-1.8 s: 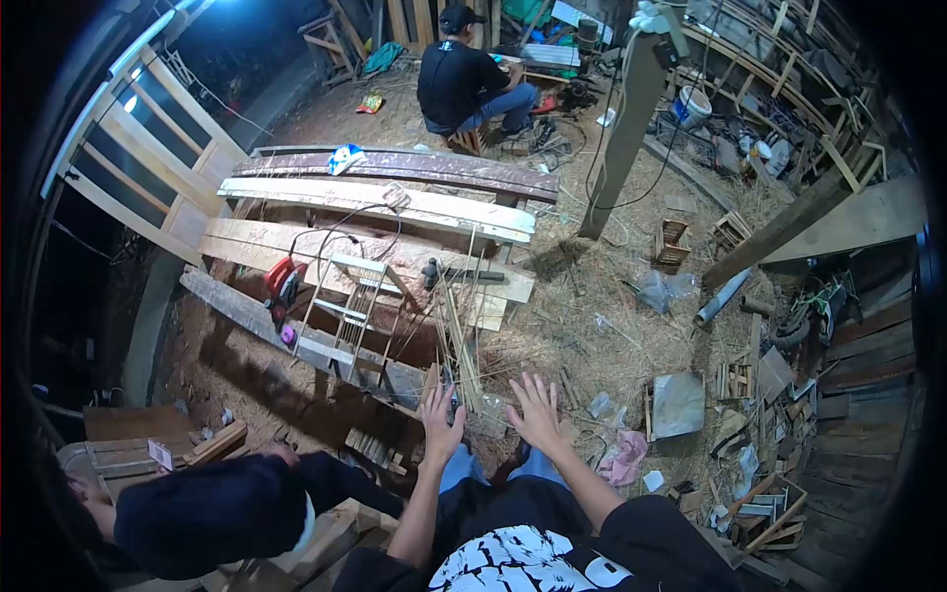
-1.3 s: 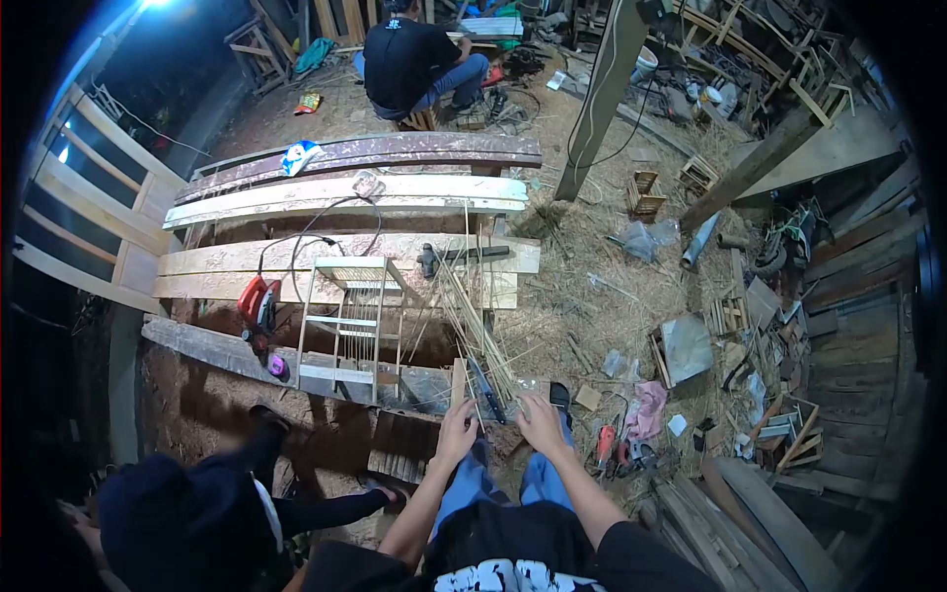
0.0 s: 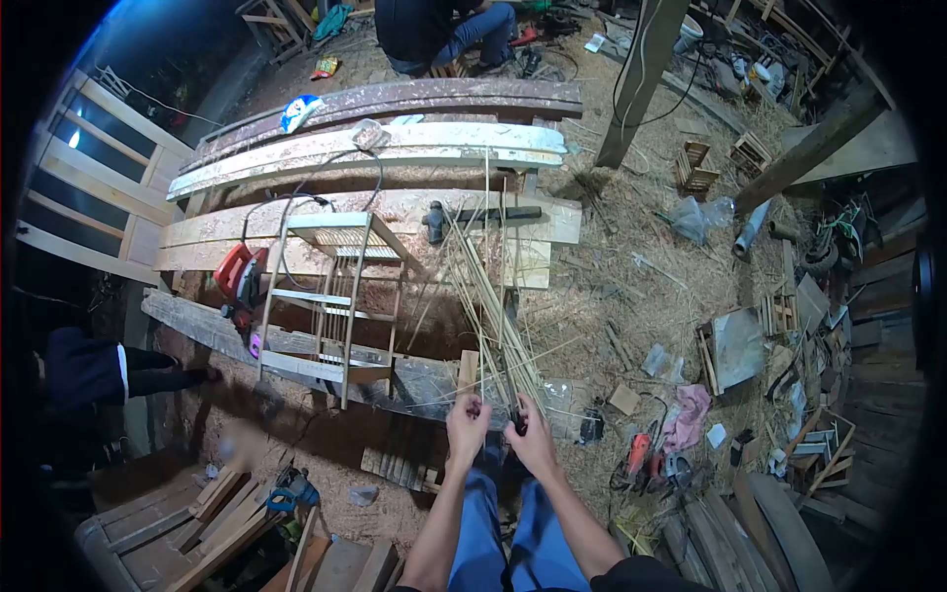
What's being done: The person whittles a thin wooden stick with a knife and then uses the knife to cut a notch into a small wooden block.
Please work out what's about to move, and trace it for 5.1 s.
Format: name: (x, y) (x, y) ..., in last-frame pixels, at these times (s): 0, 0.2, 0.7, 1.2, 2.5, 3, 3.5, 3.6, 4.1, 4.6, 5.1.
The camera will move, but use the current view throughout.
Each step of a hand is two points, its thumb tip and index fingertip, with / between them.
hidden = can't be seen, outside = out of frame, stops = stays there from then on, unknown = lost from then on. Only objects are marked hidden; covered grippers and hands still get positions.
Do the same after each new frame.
black-handled knife: (512, 403) (515, 424) (392, 470) (263, 403) (486, 419) (433, 419) (510, 463) (471, 465) (403, 477) (429, 480) (431, 455)
thin wooden stick: (482, 380) (481, 439) (384, 457) (326, 383) (526, 380) (491, 404) (422, 425) (428, 417) (438, 451) (423, 439) (417, 419)
left hand: (484, 402)/(480, 400) (480, 423)/(476, 421) (371, 484)/(378, 469) (301, 423)/(308, 416) (471, 411)/(476, 412) (440, 423)/(449, 415) (388, 444)/(396, 439) (393, 439)/(400, 434) (404, 459)/(417, 457) (396, 451)/(403, 457) (391, 438)/(407, 435)
right hand: (512, 423)/(524, 394) (516, 440)/(524, 410) (407, 491)/(410, 459) (279, 424)/(293, 413) (488, 430)/(507, 436) (442, 425)/(455, 429) (513, 468)/(515, 477) (484, 472)/(485, 480) (412, 480)/(420, 489) (436, 487)/(447, 495) (439, 462)/(450, 472)

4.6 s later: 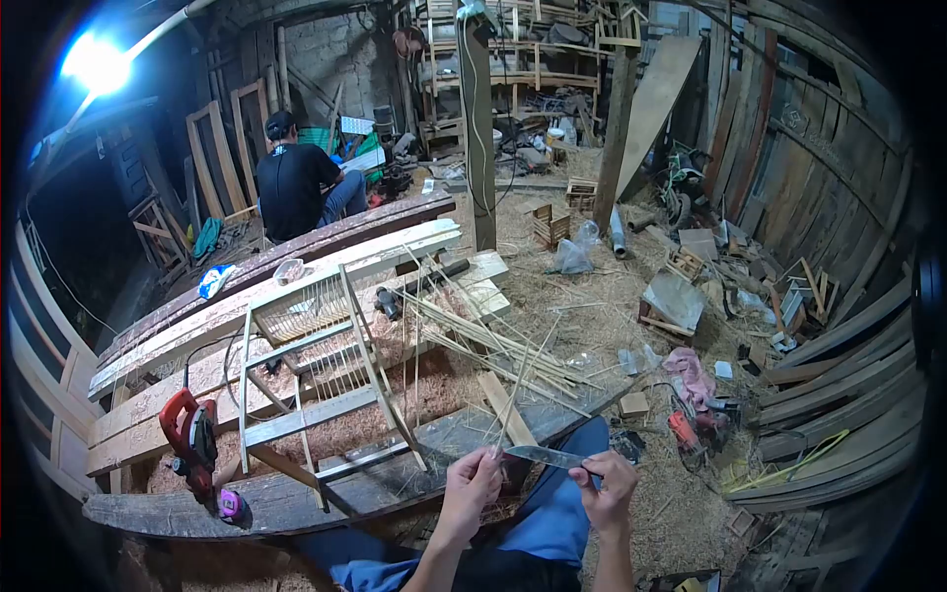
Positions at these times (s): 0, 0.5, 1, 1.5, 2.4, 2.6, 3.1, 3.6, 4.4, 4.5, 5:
black-handled knife: (555, 457) (533, 431) (547, 419) (541, 425) (617, 435) (607, 428) (559, 426) (588, 431) (613, 385) (609, 383) (590, 378)
thin wooden stick: (512, 403) (488, 396) (519, 367) (575, 406) (647, 415) (634, 412) (586, 413) (600, 420) (574, 403) stops
left hand: (491, 447)/(504, 457) (474, 440)/(488, 433) (498, 416)/(509, 417) (548, 444)/(557, 433) (621, 450)/(617, 447) (608, 447)/(604, 444) (554, 443)/(553, 442) (566, 448)/(566, 447) (554, 436)/(555, 440) (554, 436)/(554, 440) (548, 433)/(549, 435)
right hand: (568, 467)/(588, 463) (546, 439)/(567, 436) (559, 430)/(580, 427) (562, 436)/(578, 429) (635, 441)/(652, 420) (627, 433)/(640, 413) (578, 432)/(590, 413) (602, 432)/(614, 418) (609, 416)/(614, 403) (604, 418)/(612, 405) (556, 417)/(563, 422)

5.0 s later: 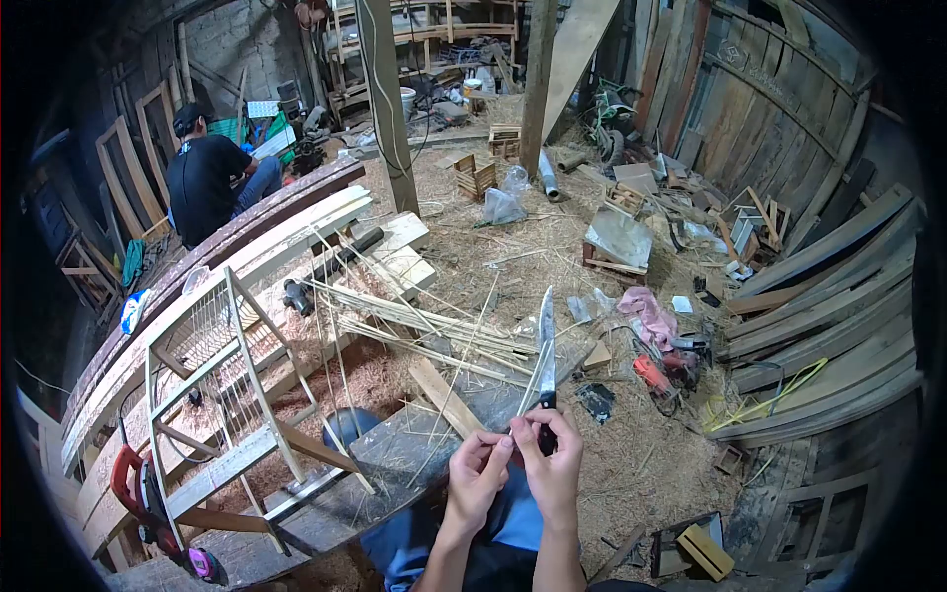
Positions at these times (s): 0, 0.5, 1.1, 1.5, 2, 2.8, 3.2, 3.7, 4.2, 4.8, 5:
black-handled knife: (547, 361) (627, 366) (469, 432) (451, 450) (459, 471) (510, 437) (506, 434) (548, 415) (518, 436) (531, 427) (514, 434)
thin wooden stick: (528, 389) (509, 384) (503, 385) (496, 390) (516, 401) (521, 392) (511, 387) (466, 380) (468, 394) (489, 392) (501, 401)
left hand: (506, 438)/(507, 439) (496, 428)/(506, 432) (484, 437)/(491, 439) (481, 443)/(482, 427) (485, 459)/(490, 440) (499, 445)/(500, 443) (486, 441)/(490, 438) (456, 432)/(461, 434) (457, 430)/(468, 439) (471, 434)/(478, 432) (485, 441)/(489, 433)
right hand: (511, 419)/(521, 422) (590, 401)/(602, 397) (502, 442)/(523, 426) (488, 453)/(501, 439) (492, 459)/(511, 444) (541, 431)/(562, 425) (535, 430)/(554, 424) (568, 423)/(590, 418) (530, 444)/(564, 430) (544, 432)/(578, 423) (529, 437)/(564, 426)

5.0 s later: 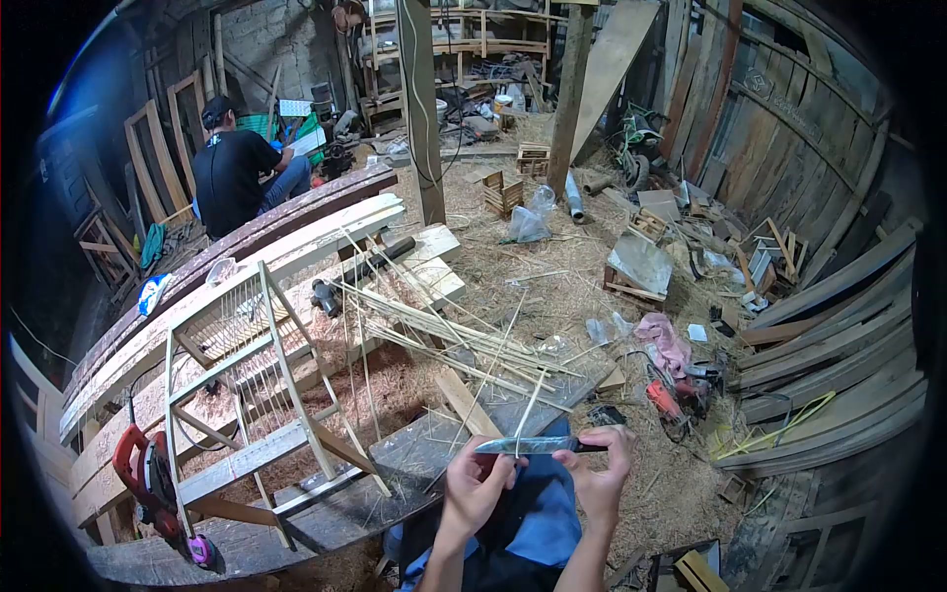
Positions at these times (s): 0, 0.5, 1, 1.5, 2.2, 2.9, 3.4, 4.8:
black-handled knife: (537, 445) (504, 449) (497, 461) (510, 460) (536, 438) (523, 452) (493, 452) (498, 460)
thin wooden stick: (528, 413) (546, 418) (547, 423) (559, 425) (522, 415) (534, 418) (532, 419) (531, 425)
left hand: (510, 450)/(514, 443) (520, 458)/(524, 454) (519, 460)/(519, 443) (527, 465)/(528, 456) (510, 446)/(515, 447) (515, 456)/(516, 458) stops
right hand: (551, 450)/(585, 440) (530, 455)/(553, 441) (527, 462)/(551, 450) (541, 458)/(570, 449) (556, 446)/(578, 438) (542, 457)/(566, 448) (519, 455)/(545, 445) (517, 461)/(535, 448)

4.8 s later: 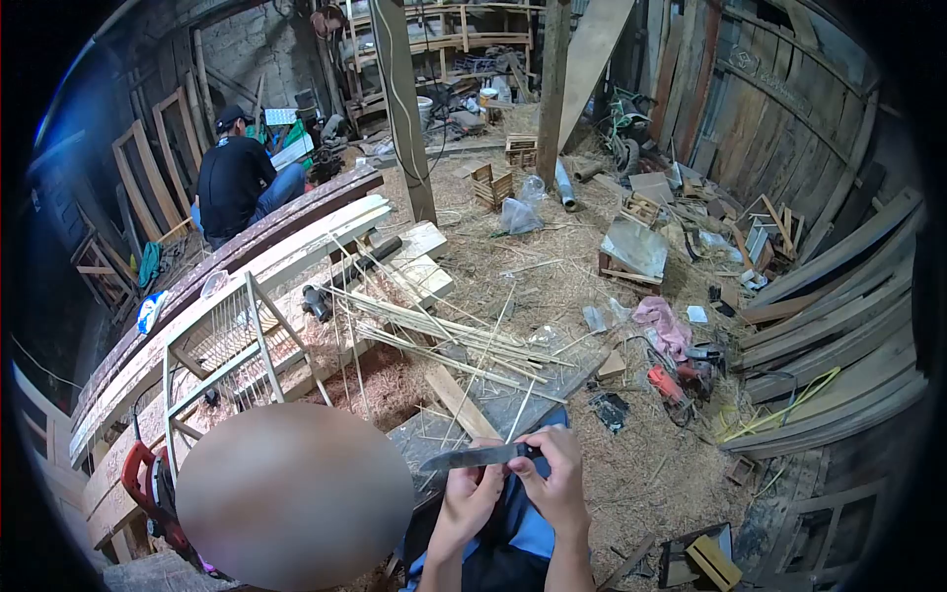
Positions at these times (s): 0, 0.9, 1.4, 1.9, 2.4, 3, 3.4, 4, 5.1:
black-handled knife: (485, 456) (633, 400) (490, 455) (495, 467) (561, 423) (482, 460) (492, 457) (538, 431) (495, 464)
thin wooden stick: (518, 419) (509, 438) (520, 422) (535, 425) (510, 425) (523, 433) (531, 432) (520, 431) (528, 437)
left hand: (501, 452)/(507, 451) (489, 467)/(493, 465) (504, 458)/(507, 448) (509, 469)/(514, 456) (496, 450)/(503, 439) (504, 457)/(503, 447) (510, 459)/(510, 448) (504, 452)/(505, 445) (510, 462)/(512, 456)
right hand: (503, 456)/(524, 442) (633, 408)/(636, 410) (503, 462)/(522, 442) (512, 466)/(532, 442) (571, 431)/(579, 424) (498, 466)/(520, 444) (512, 459)/(536, 441) (546, 438)/(561, 429) (513, 469)/(532, 445)

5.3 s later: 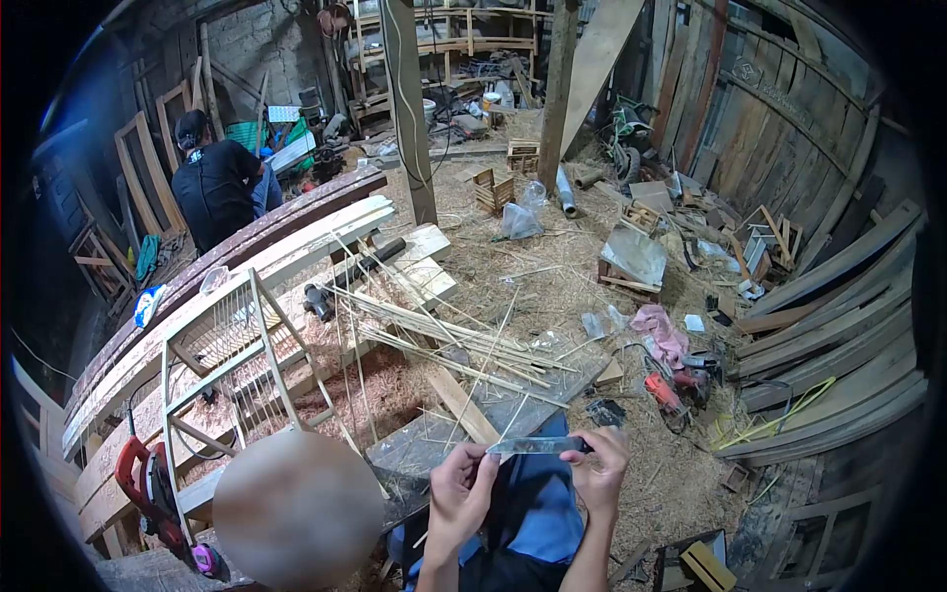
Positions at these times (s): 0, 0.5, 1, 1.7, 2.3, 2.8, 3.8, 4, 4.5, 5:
black-handled knife: (540, 445) (486, 462) (624, 399) (494, 469) (501, 490) (595, 427) (588, 418) (627, 423) (490, 462) (499, 469)
thin wooden stick: (505, 434) (524, 438) (500, 448) (519, 438) (543, 453) (516, 442) (537, 454) (501, 439) (518, 441) (529, 442)
left hand: (494, 451)/(497, 450) (504, 464)/(506, 465) (487, 468)/(487, 462) (505, 460)/(504, 447) (524, 482)/(520, 474) (507, 460)/(509, 445) (513, 478)/(524, 458) (492, 459)/(498, 441) (504, 463)/(509, 451) (514, 470)/(517, 453)
right hand: (553, 450)/(573, 435) (504, 467)/(523, 445) (627, 413)/(633, 414) (505, 472)/(531, 445) (524, 483)/(553, 465) (603, 435)/(622, 435) (585, 432)/(605, 429) (631, 433)/(642, 436) (511, 465)/(538, 454) (518, 469)/(548, 454)

